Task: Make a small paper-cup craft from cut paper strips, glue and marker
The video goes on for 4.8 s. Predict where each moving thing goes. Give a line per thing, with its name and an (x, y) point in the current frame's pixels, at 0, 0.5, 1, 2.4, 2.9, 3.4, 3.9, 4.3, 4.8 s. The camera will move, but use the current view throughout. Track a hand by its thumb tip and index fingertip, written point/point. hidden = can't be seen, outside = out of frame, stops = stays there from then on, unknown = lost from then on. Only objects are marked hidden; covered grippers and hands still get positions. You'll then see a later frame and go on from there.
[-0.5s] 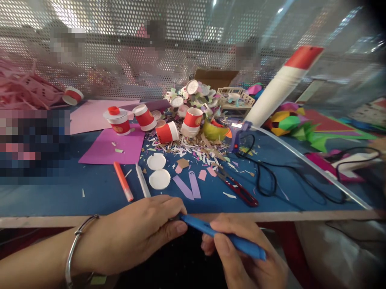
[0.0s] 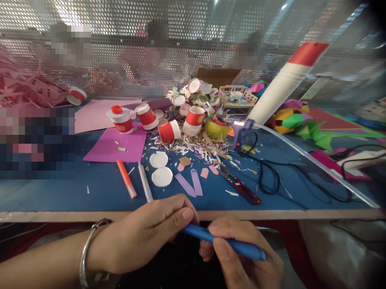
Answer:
blue marker: (222, 241) (209, 225) (195, 225) (117, 158) stops
white marker: (145, 182) (145, 182) (145, 182) (150, 186) (202, 194) (202, 208) (171, 214) (164, 218) (164, 226)
left hand: (193, 208)/(193, 230) (183, 197)/(188, 208) (186, 232)/(195, 222) (144, 191)/(139, 198) (179, 211)/(178, 224) (183, 236)/(174, 271) (149, 197)/(163, 196) (145, 195)/(159, 204) (158, 213)/(161, 224)
right hand: (216, 239)/(214, 232) (212, 219)/(209, 220) (195, 221)/(193, 224) (169, 204)/(170, 208) (182, 203)/(180, 204) (198, 201)/(192, 216) (172, 225)/(169, 237) (170, 229)/(159, 229) (170, 236)/(177, 255)

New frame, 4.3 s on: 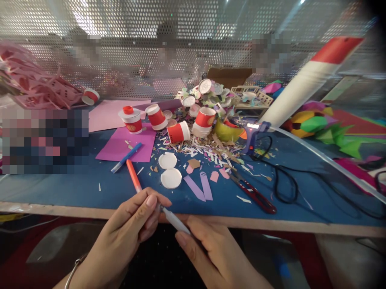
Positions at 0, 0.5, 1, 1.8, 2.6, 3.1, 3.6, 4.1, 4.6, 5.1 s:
blue marker: (127, 157) (127, 157) (127, 157) (127, 157) (127, 157) (127, 157) (127, 157) (154, 150) (220, 172) (212, 177)
white marker: (175, 222) (175, 230) (177, 224) (192, 191) hidden hidden hidden hidden hidden hidden
orange marker: (134, 177) (134, 177) (135, 178) (182, 191) hidden hidden hidden hidden hidden hidden
left hand: (155, 196)/(168, 206) (168, 216)/(170, 226) (148, 187)/(145, 172) (176, 225)/(190, 184) (196, 116)/(192, 119) unknown
right hand: (180, 233)/(168, 232) (179, 240)/(186, 260) (182, 237)/(175, 238) (180, 207)/(180, 223) (198, 192)/(194, 180) (195, 194)/(189, 188) (195, 196)/(189, 191) (195, 192)/(190, 188) (213, 174)/(218, 175) (222, 172)/(220, 174)

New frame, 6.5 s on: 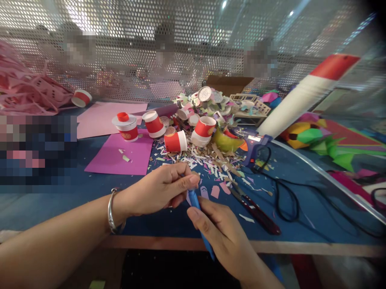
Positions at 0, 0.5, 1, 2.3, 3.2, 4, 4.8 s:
blue marker: (200, 221) (202, 224) (207, 230) (265, 192) (276, 208) stops
left hand: (200, 175)/(193, 189) (199, 174)/(189, 191) (201, 183)/(193, 199) (178, 173)/(187, 175) (180, 175)/(180, 177) (185, 175)/(185, 176) (200, 179)/(195, 175)
right hand: (190, 209)/(196, 228) (191, 208)/(201, 231) (195, 210)/(202, 244) (270, 195)/(250, 184) (242, 202)/(234, 199) (257, 162)/(259, 158) (249, 159)/(251, 158)

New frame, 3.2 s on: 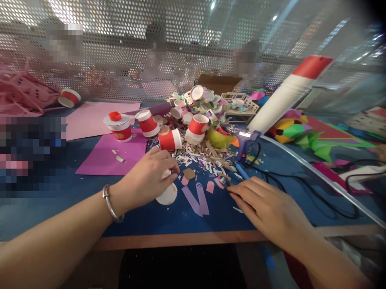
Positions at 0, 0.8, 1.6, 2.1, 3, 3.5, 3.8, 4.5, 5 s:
blue hot glue gun: (246, 140) (246, 140) (248, 140) (248, 140) (254, 146) (244, 157) (242, 157) stops
small brown cardboard piece: (189, 173) (189, 173) (189, 168) (189, 165) (193, 154) (194, 153) (195, 153) (196, 155) (197, 157)
left hand: (176, 172)/(176, 175) (181, 173)/(181, 174) (196, 175)/(191, 172) (190, 169)/(192, 169) (194, 156)/(194, 148) (196, 156)/(195, 148) (197, 158)/(196, 149) (197, 161)/(197, 150) (200, 162)/(199, 152)
right hand: (236, 195)/(229, 193) (248, 157)/(250, 154) (241, 155)/(243, 153) (232, 145)/(234, 150) (238, 158)/(241, 164) (234, 165)/(230, 167) (233, 166)/(228, 167) (232, 165)/(226, 165) (232, 167)/(225, 167)

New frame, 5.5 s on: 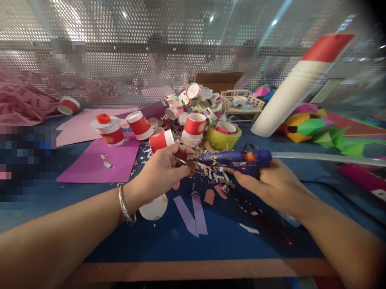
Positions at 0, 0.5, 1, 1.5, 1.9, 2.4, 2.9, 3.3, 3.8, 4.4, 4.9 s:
blue hot glue gun: (241, 160) (248, 154) (265, 134) (246, 125) (247, 133) stops
small brown cardboard piece: (191, 161) (188, 156) (180, 144) (183, 150) (175, 147) (183, 153) (184, 167) (198, 187) hidden hidden hidden
purple paper strip with drawn face: (200, 214) (200, 214) (200, 214) (200, 214) (200, 214) (200, 214) (200, 218) (211, 212) (215, 213) (214, 216) (212, 221)
left hand: (194, 168)/(194, 156) (192, 163)/(190, 149) (184, 150)/(178, 135) (185, 158)/(184, 142) (176, 150)/(175, 140) (180, 153)/(182, 145) (183, 152)/(184, 159) (188, 173)/(191, 166) (201, 184)/(199, 183) (200, 180)/(201, 182) (198, 170)/(196, 177)
right hand: (233, 171)/(226, 174) (235, 166)/(231, 168) (247, 140)/(256, 153) (236, 129)/(254, 142) (248, 140)/(260, 147) (200, 205)/(198, 195) (198, 203)/(200, 199) (208, 197)/(215, 198) (219, 201)/(224, 203) (217, 201)/(222, 205) (212, 209)/(218, 212)

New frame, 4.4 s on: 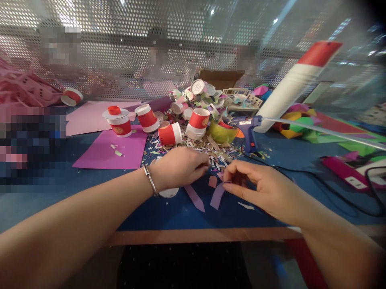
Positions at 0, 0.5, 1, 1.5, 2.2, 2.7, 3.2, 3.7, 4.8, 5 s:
purple paper strip with drawn face: (218, 195) (217, 199) (218, 200) (219, 201) (220, 181) (215, 170) stops
left hand: (205, 167)/(205, 170) (204, 158)/(202, 165) (206, 166)/(203, 172) (209, 173)/(210, 178) (202, 165)/(202, 168) (202, 171)/(205, 177) (204, 174)/(206, 180) (210, 187)/(209, 179) (212, 186)/(206, 183) (211, 186)/(207, 182)
right hand: (222, 183)/(226, 186) (217, 189)/(222, 192) (219, 192)/(222, 196) (218, 197)/(221, 201) (216, 181)/(220, 183) (211, 173)/(216, 174) (211, 175)/(217, 179) (209, 177)/(215, 179) (209, 175)/(215, 184) (209, 175)/(215, 184)

